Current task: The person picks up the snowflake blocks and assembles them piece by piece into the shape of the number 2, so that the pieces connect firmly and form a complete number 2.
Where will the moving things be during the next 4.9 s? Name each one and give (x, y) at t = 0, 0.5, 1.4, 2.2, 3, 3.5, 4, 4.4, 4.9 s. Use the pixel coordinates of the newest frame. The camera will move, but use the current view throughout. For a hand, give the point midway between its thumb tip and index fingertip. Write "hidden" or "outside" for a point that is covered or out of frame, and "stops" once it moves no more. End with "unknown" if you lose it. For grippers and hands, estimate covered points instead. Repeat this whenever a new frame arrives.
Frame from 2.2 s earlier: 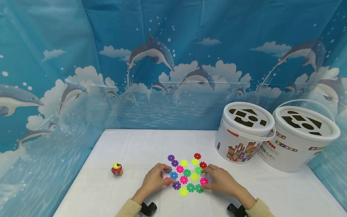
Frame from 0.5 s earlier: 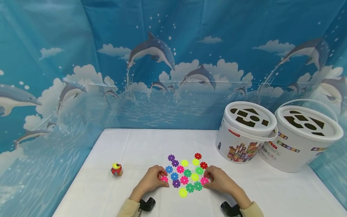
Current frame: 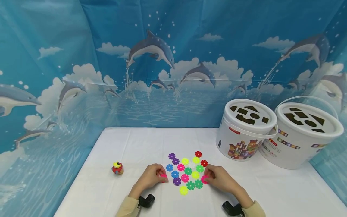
pink snowflake block: (163, 176) (164, 174) (174, 156) (181, 160) (182, 159) (181, 162) (181, 163) stops
pink snowflake block: (205, 179) (206, 179) (198, 157) (189, 161) (190, 159) (189, 161) (188, 164) stops
left hand: (172, 178) (170, 175) (179, 157) (185, 161) (186, 160) (186, 163) (184, 165) stops
right hand: (209, 178) (210, 176) (205, 158) (197, 163) (199, 163) (198, 164) (197, 166) stops

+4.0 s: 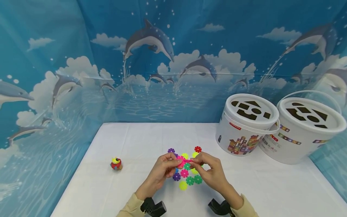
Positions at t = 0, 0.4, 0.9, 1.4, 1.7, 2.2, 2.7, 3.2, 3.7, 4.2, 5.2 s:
pink snowflake block: (181, 160) (181, 161) (181, 162) (180, 159) (179, 157) (177, 157) (176, 153) (176, 155) stops
pink snowflake block: (188, 161) (187, 162) (187, 161) (188, 158) (186, 156) (184, 154) (182, 150) (183, 152) stops
green snowflake block: (198, 180) (198, 180) (198, 180) (198, 180) (198, 180) (198, 178) (203, 176) (198, 156) (196, 154) stops
left hand: (184, 162) (184, 163) (185, 163) (184, 159) (183, 158) (181, 157) (179, 155) (179, 156) (178, 157) stops
right hand: (197, 163) (197, 165) (196, 164) (200, 159) (205, 159) (201, 178) (204, 178) (203, 155) (201, 151) stops

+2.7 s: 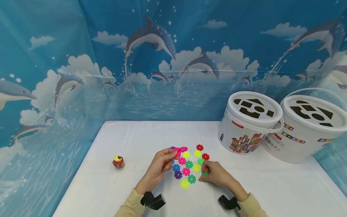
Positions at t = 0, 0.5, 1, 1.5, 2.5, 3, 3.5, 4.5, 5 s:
pink snowflake block: (184, 149) (184, 151) (184, 152) (184, 152) (186, 153) (187, 153) (186, 152) (187, 155) (187, 156)
green snowflake block: (204, 175) (200, 154) (197, 153) (197, 152) (195, 153) stops
right hand: (206, 176) (204, 153) (202, 150) (201, 150) (200, 150) (201, 151) (201, 150) (200, 153) (200, 153)

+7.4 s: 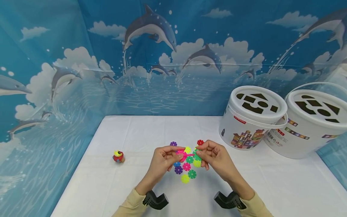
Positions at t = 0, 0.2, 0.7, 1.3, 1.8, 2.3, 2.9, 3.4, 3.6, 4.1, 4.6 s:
pink snowflake block: (181, 154) (181, 155) (181, 155) (178, 156) (172, 154) (173, 152) (173, 154) hidden hidden hidden (173, 154)
pink snowflake block: (189, 155) (189, 156) (188, 157) (186, 154) (180, 151) (180, 148) (179, 148) (180, 148) (180, 147) (181, 149) (181, 151)
green snowflake block: (197, 154) (196, 155) (195, 155) (193, 153) (188, 150) (187, 147) (186, 147) (187, 146) (187, 147) stops
yellow snowflake block: (197, 163) (197, 163) (197, 163) (197, 163) (197, 163) (197, 162) (197, 160) (197, 149) stops
left hand: (189, 153) (188, 154) (189, 154) (192, 156) (188, 153) (185, 151) (183, 148) (184, 150) (185, 151) (186, 152) (187, 154)
right hand: (202, 152) (201, 154) (200, 154) (198, 150) (203, 149) (202, 163) (203, 159) (205, 150) (205, 150) (205, 150) (203, 154)

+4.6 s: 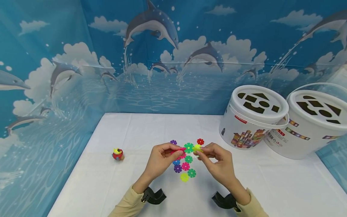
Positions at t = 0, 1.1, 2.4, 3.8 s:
green snowflake block: (189, 148) (187, 149) (184, 144) (182, 144)
yellow snowflake block: (197, 148) (195, 150) (190, 146) (188, 142)
green snowflake block: (192, 173) (192, 173) (192, 172) (199, 152)
left hand: (187, 153) (186, 154) (182, 149) (181, 146)
right hand: (204, 153) (201, 155) (196, 172) (205, 150)

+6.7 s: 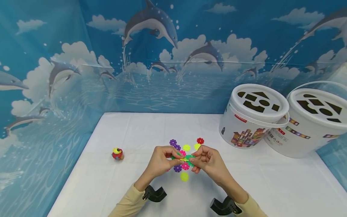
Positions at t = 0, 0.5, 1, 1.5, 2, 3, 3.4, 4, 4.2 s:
pink snowflake block: hidden hidden (172, 142) (178, 128) (183, 121) (185, 119) (186, 118) (183, 121) (182, 122)
pink snowflake block: hidden hidden (179, 141) (185, 128) (191, 123) (193, 120) (193, 120) (189, 124) (188, 125)
green snowflake block: (176, 157) (175, 156) (187, 140) (192, 129) (197, 126) (201, 123) (201, 122) (195, 126) (193, 128)
yellow snowflake block: (184, 160) (184, 160) (192, 144) (197, 133) (203, 130) (204, 129) (204, 129) (197, 133) (195, 134)
green snowflake block: (190, 160) (190, 161) (197, 149) (202, 140) (209, 137) (207, 137) (206, 136) (199, 140) (197, 141)
yellow snowflake block: (185, 177) (185, 177) (185, 177) (185, 177) (183, 175) (181, 177) (184, 174) (192, 148) (191, 148)
left hand: (189, 161) (190, 160) (169, 133) (192, 166) (193, 176) (189, 180) (193, 176) (196, 152) (195, 152)
right hand: (197, 158) (197, 160) (204, 148) (210, 137) (215, 136) (216, 136) (213, 137) (207, 143) (205, 144)

